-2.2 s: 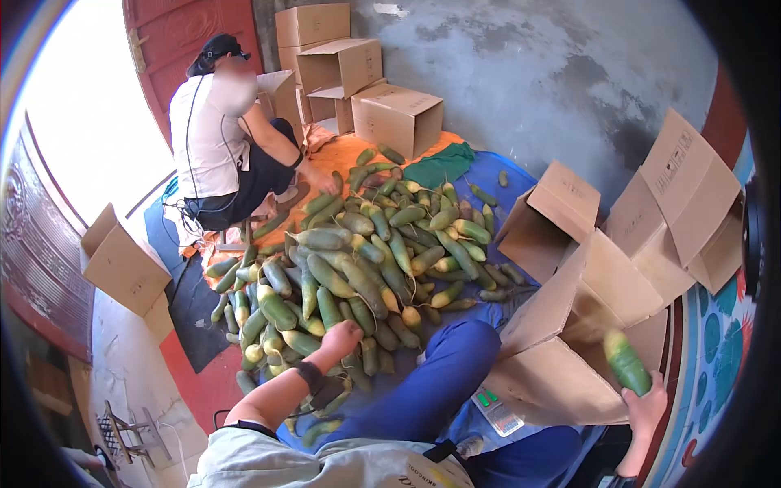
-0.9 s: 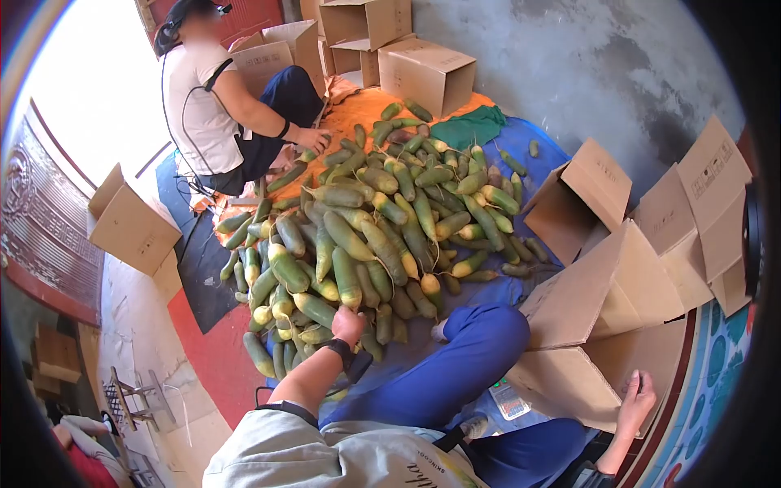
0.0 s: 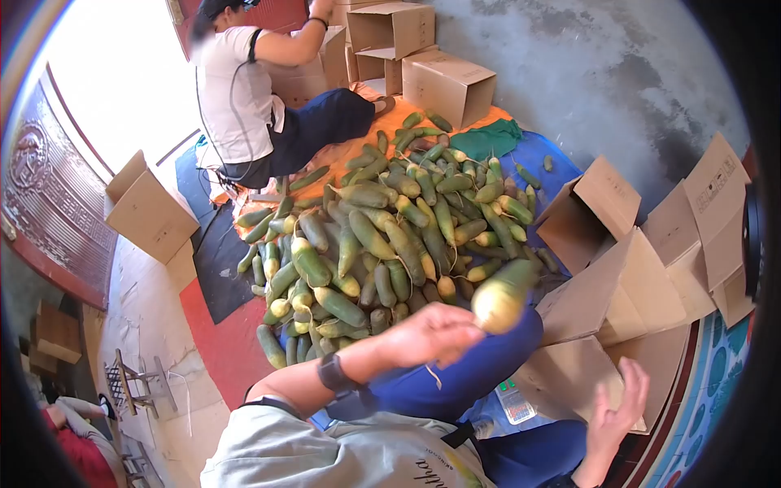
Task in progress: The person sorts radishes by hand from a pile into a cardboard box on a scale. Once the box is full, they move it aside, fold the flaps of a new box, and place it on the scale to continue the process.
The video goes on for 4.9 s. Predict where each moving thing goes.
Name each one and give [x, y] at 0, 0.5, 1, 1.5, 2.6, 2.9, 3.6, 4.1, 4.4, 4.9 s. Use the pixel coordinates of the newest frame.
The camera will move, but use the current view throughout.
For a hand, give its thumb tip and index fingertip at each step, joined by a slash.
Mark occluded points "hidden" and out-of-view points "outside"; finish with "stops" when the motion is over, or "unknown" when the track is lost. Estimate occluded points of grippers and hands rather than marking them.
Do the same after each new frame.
green radish with yellow tip: [504, 296] [657, 366] [634, 382] hidden hidden hidden hidden hidden hidden hidden
thick green radish: [339, 306] [339, 306] [353, 314] [364, 312] [570, 374] [658, 358] hidden hidden hidden hidden
green and yellow radish with long root: hidden hidden hidden hidden [334, 306] [334, 306] [331, 306] [378, 275] [541, 324] [570, 368]
left hand: [477, 333]/[474, 351] [464, 337]/[463, 337] [342, 310]/[349, 297] [358, 326]/[365, 301] [551, 384]/[562, 338] [451, 320]/[451, 307] [308, 309]/[301, 316] [356, 274]/[349, 283] [469, 299]/[464, 329] [455, 320]/[456, 329]
right hand: [604, 385]/[624, 363] [638, 393]/[671, 370] [629, 391]/[635, 374] [643, 377]/[641, 378] [566, 420]/[595, 376] [649, 395]/[676, 375] [631, 385]/[630, 380] [648, 371]/[649, 369] [575, 394]/[605, 361] [589, 413]/[627, 375]

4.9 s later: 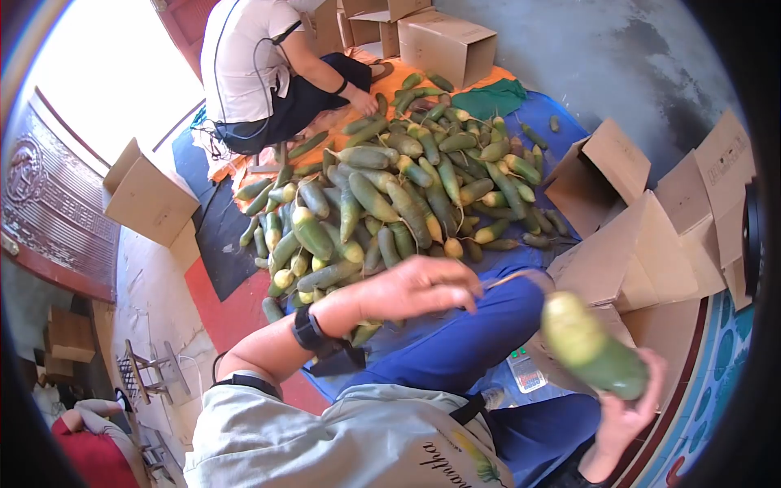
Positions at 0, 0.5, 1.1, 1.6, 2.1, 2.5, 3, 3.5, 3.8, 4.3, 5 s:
green and yellow radish with long root: [593, 346] [649, 363] hidden hidden hidden hidden hidden hidden hidden hidden hidden
slender dark green radish: [352, 293] [353, 292] [366, 293] [519, 332] [673, 349] [648, 363] hidden hidden hidden hidden hidden
short dull green radish: hidden hidden hidden hidden hidden hidden hidden [388, 271] [414, 257] [547, 351] hidden
left hand: [461, 285]/[463, 295] [339, 308]/[327, 295] [364, 300]/[352, 306] [483, 344]/[493, 335] [437, 283]/[438, 290] [367, 279]/[365, 282] [394, 248]/[392, 228] [383, 270]/[384, 257] [412, 263]/[390, 251] [532, 353]/[526, 329] [418, 270]/[413, 272]
right hand: [605, 392]/[644, 352] [653, 364]/[664, 357] [652, 354]/[650, 357] [568, 378]/[600, 337] [675, 374]/[695, 362] [649, 362]/[656, 352] [656, 354]/[652, 354] [658, 353]/[653, 353] [659, 352]/[655, 353] [565, 388]/[597, 353] [656, 364]/[661, 358]

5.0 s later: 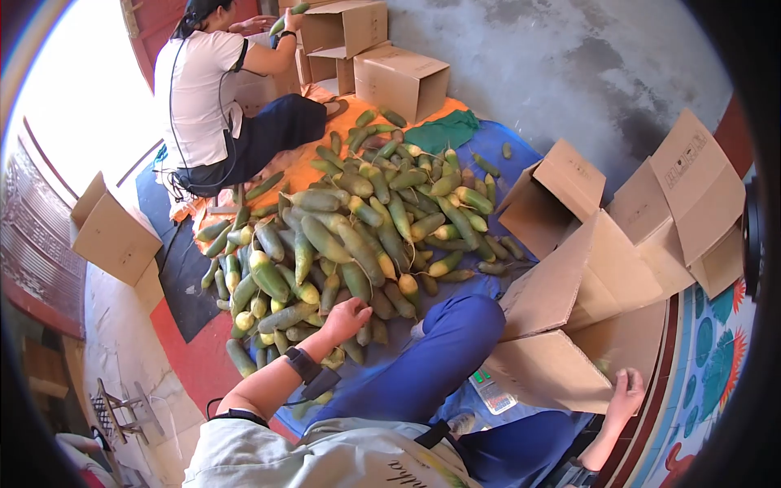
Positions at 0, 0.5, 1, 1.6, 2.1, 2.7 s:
pale green radish with long root: [325, 239] [325, 239] [322, 240] [337, 293] [413, 283] [549, 401]
left hand: [370, 309]/[366, 311] [357, 307]/[351, 302] [348, 274]/[346, 268] [338, 283]/[338, 289] [388, 285]/[392, 300] [499, 360]/[513, 366]
right hand: [623, 371]/[628, 365] [623, 367]/[616, 371] [623, 369]/[616, 372] [622, 369]/[614, 373] [613, 375]/[618, 367] [528, 415]/[570, 381]

